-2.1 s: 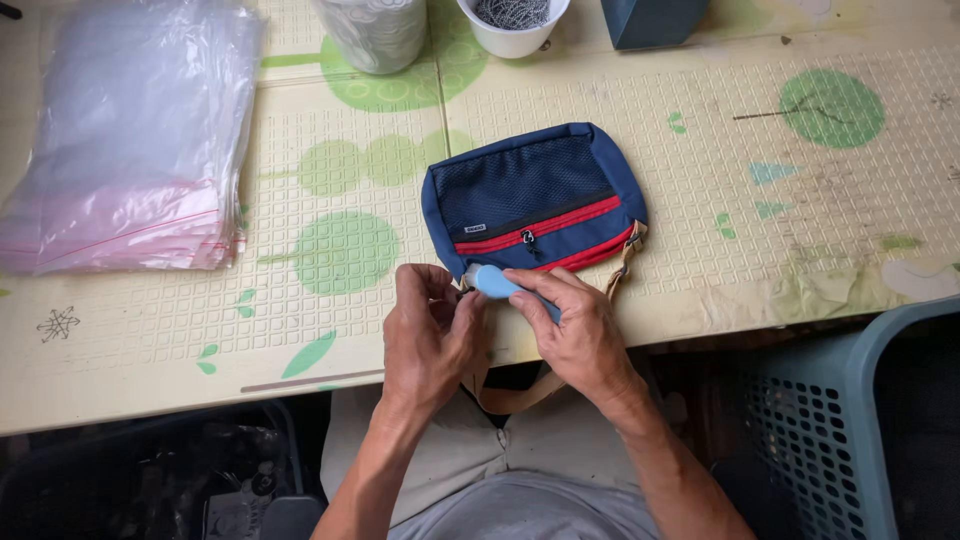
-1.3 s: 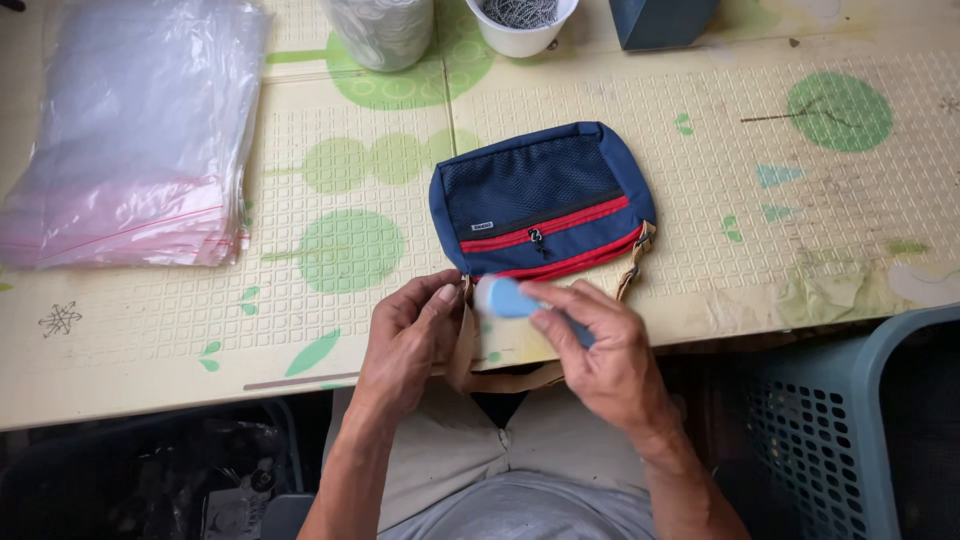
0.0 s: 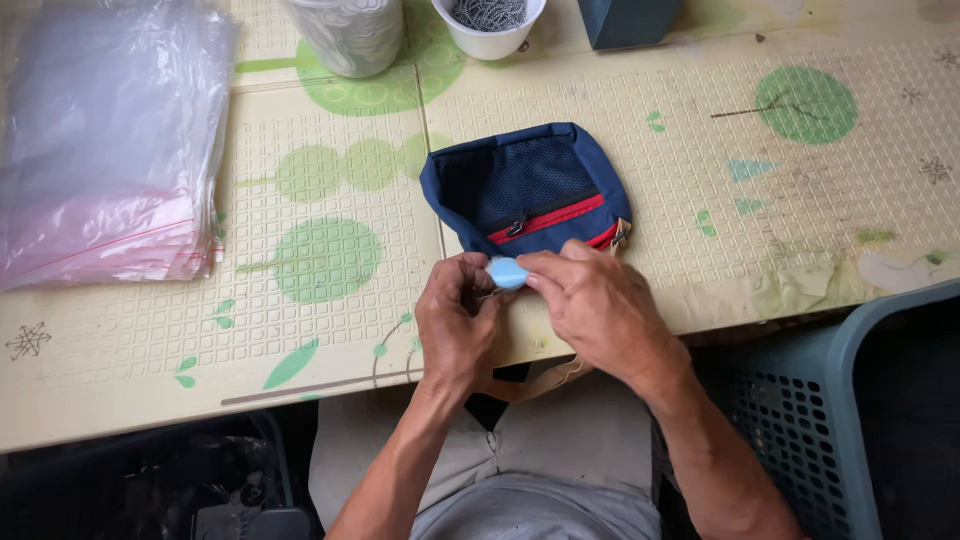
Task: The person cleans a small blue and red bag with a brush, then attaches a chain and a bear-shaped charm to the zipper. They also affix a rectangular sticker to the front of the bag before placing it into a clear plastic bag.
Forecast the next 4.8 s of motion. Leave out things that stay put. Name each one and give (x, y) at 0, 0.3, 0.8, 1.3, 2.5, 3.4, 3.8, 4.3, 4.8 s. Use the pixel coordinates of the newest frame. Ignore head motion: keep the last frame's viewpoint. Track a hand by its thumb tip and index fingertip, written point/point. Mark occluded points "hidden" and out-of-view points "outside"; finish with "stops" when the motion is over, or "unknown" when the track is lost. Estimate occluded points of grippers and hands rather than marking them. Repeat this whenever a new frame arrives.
small light blue brush: (535, 282) (533, 271) (544, 283) (526, 295) (482, 313) (533, 305) (677, 281) (539, 288) (702, 216)
left hand: (507, 290)/(488, 290) (511, 290)/(490, 293) (507, 285)/(485, 281) (507, 295)/(482, 275) (424, 292)/(439, 281) (454, 280)/(468, 271) (471, 293)/(462, 278) (474, 275)/(464, 275) (464, 259)/(460, 264)
right hand: (531, 274)/(514, 266) (522, 258)/(514, 261) (541, 280)/(521, 271) (525, 290)/(504, 282) (476, 314)/(459, 285) (533, 315)/(522, 285) (664, 288)/(663, 259) (538, 298)/(523, 265) (686, 213)/(703, 209)

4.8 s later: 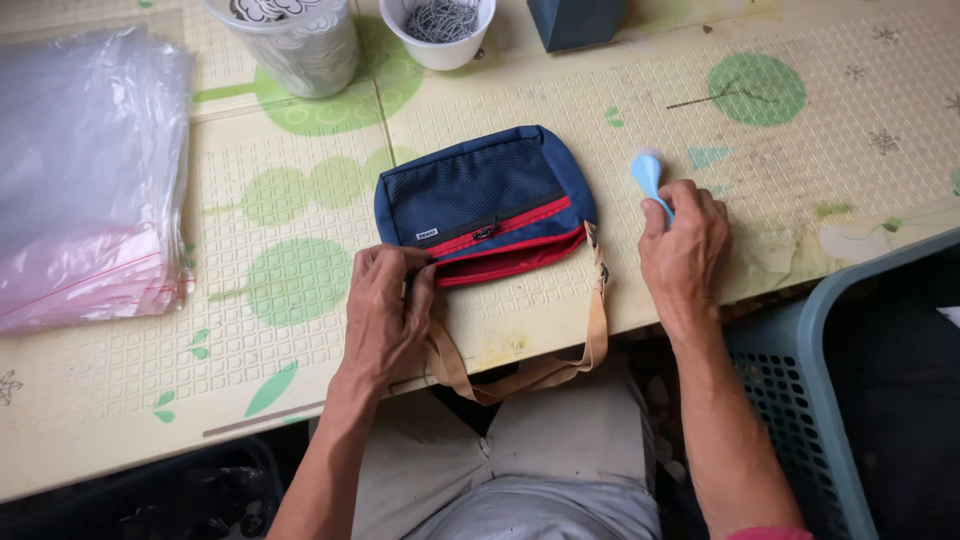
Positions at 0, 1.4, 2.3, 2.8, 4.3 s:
navy and red zip bag with tan strap: (486, 206) (471, 207) (468, 200) (466, 199) (474, 198)
small light blue brush: (662, 202) (646, 216) stops
left hand: (429, 268)/(426, 274) (427, 276)/(425, 276) (456, 288)/(468, 268) (471, 278)/(447, 213) (472, 299)/(467, 248)
right hand: (646, 202)/(661, 196) (551, 228)/(551, 209) (560, 219)/(543, 192) (533, 203)/(545, 193) (446, 307)/(497, 225)

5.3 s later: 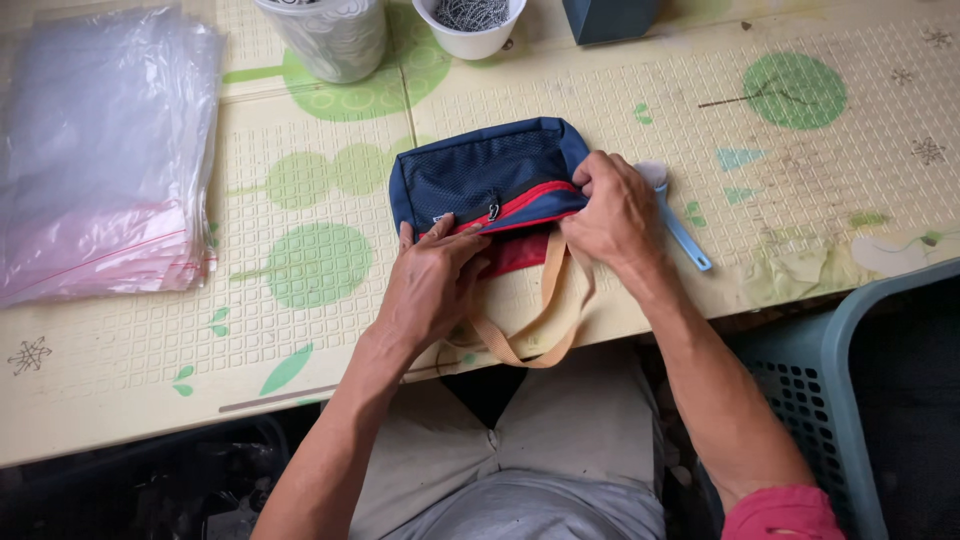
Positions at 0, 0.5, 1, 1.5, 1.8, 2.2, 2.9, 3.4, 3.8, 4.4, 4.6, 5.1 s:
left hand: (483, 265)/(490, 246) (449, 261)/(477, 238) (450, 269)/(474, 239) (454, 270)/(480, 239) (452, 272)/(481, 240) (451, 275)/(483, 236) (465, 309)/(492, 236) (454, 286)/(485, 245) (456, 281)/(479, 246) (555, 258)/(544, 240) (553, 247)/(543, 229) (545, 237)/(538, 223)
right hand: (566, 215)/(582, 186) (579, 213)/(582, 183) (559, 234)/(574, 183) (565, 222)/(570, 187) (586, 212)/(578, 185) (582, 193)/(580, 181) (595, 194)/(595, 192) (559, 241)/(573, 205) (588, 203)/(590, 189) (567, 198)/(586, 189) (573, 202)/(585, 193) (566, 204)/(575, 193)

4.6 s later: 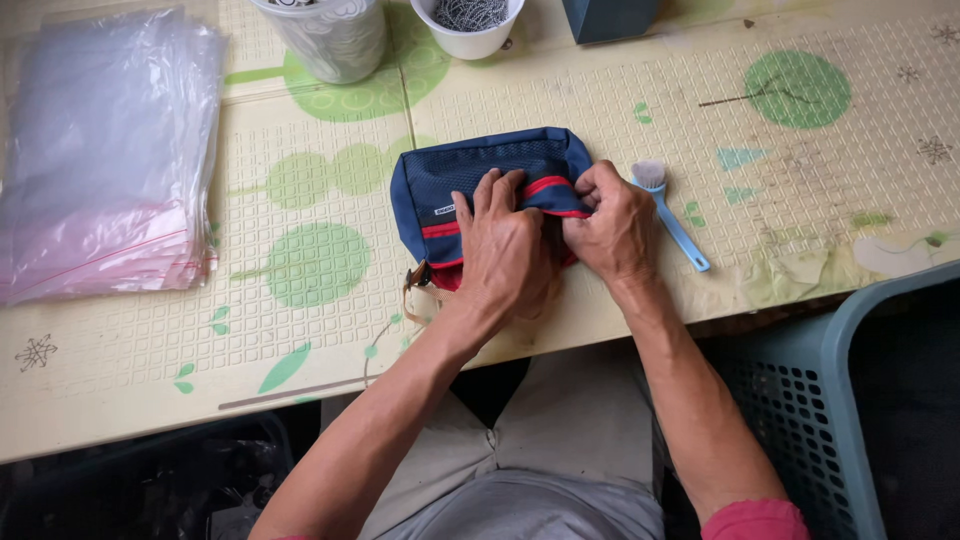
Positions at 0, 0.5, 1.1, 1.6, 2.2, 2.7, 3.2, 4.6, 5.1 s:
left hand: (548, 247)/(539, 229) (541, 238)/(535, 223) (558, 256)/(555, 242) (571, 257)/(555, 254) (545, 243)/(534, 223) (553, 244)/(548, 230) (559, 264)/(565, 245) (412, 269)/(424, 247) (408, 276)/(424, 255)
right hand: (569, 202)/(582, 194) (562, 204)/(572, 193) (573, 209)/(584, 190) (579, 211)/(582, 193) (565, 215)/(575, 188) (573, 210)/(582, 196) (570, 214)/(577, 193) (438, 278)/(432, 277) (550, 250)/(557, 230)

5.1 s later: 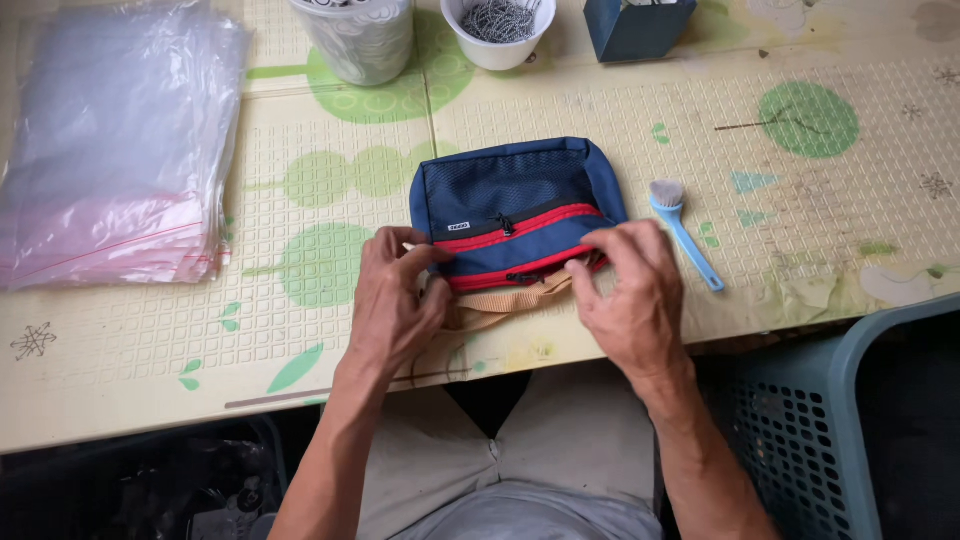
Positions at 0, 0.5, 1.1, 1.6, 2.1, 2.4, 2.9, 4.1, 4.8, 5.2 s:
left hand: (432, 280)/(449, 260) (541, 273)/(528, 268) (525, 288)/(521, 281) (508, 253)/(518, 265) (498, 255)/(514, 268) (494, 251)/(512, 266) (512, 278)/(516, 270) (511, 277)/(506, 264) (515, 282)/(509, 268) (517, 283)/(509, 268)
right hand: (576, 262)/(586, 242) (617, 237)/(616, 210) (606, 245)/(620, 216) (550, 294)/(557, 286) (539, 279)/(539, 278) (530, 299)/(531, 288) (568, 298)/(559, 295) (623, 259)/(609, 259) (619, 234)/(619, 206) (583, 255)/(582, 233)

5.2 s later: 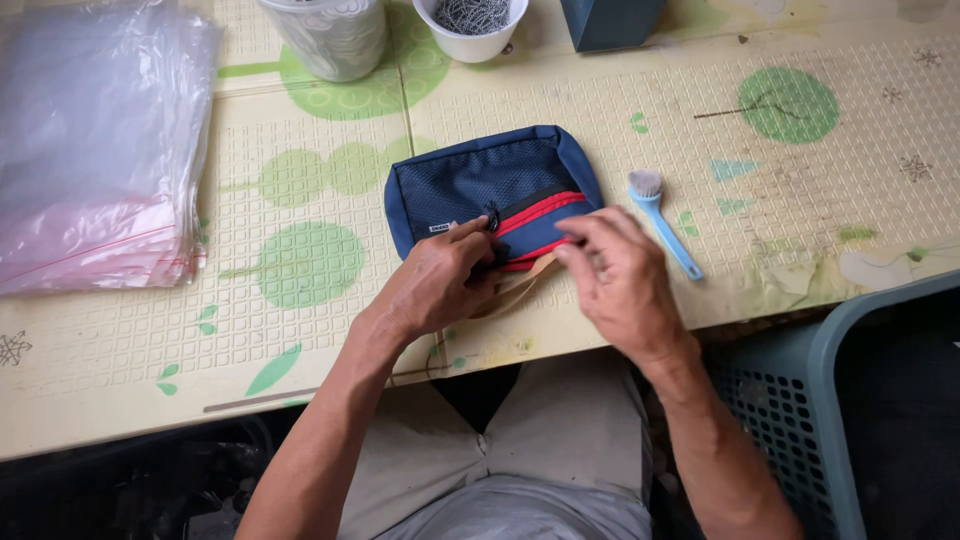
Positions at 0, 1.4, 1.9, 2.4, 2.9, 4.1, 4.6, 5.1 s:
left hand: (495, 278)/(486, 264) (471, 288)/(467, 272) (539, 276)/(541, 258) (532, 273)/(533, 255) (530, 257)/(531, 243) (528, 267)/(535, 258) stops
right hand: (556, 248)/(554, 226) (594, 249)/(602, 254) (567, 271)/(585, 258) (582, 251)/(590, 253) (573, 268)/(589, 252) (583, 241)/(582, 218) (580, 241)/(581, 218) (591, 226)/(581, 217)

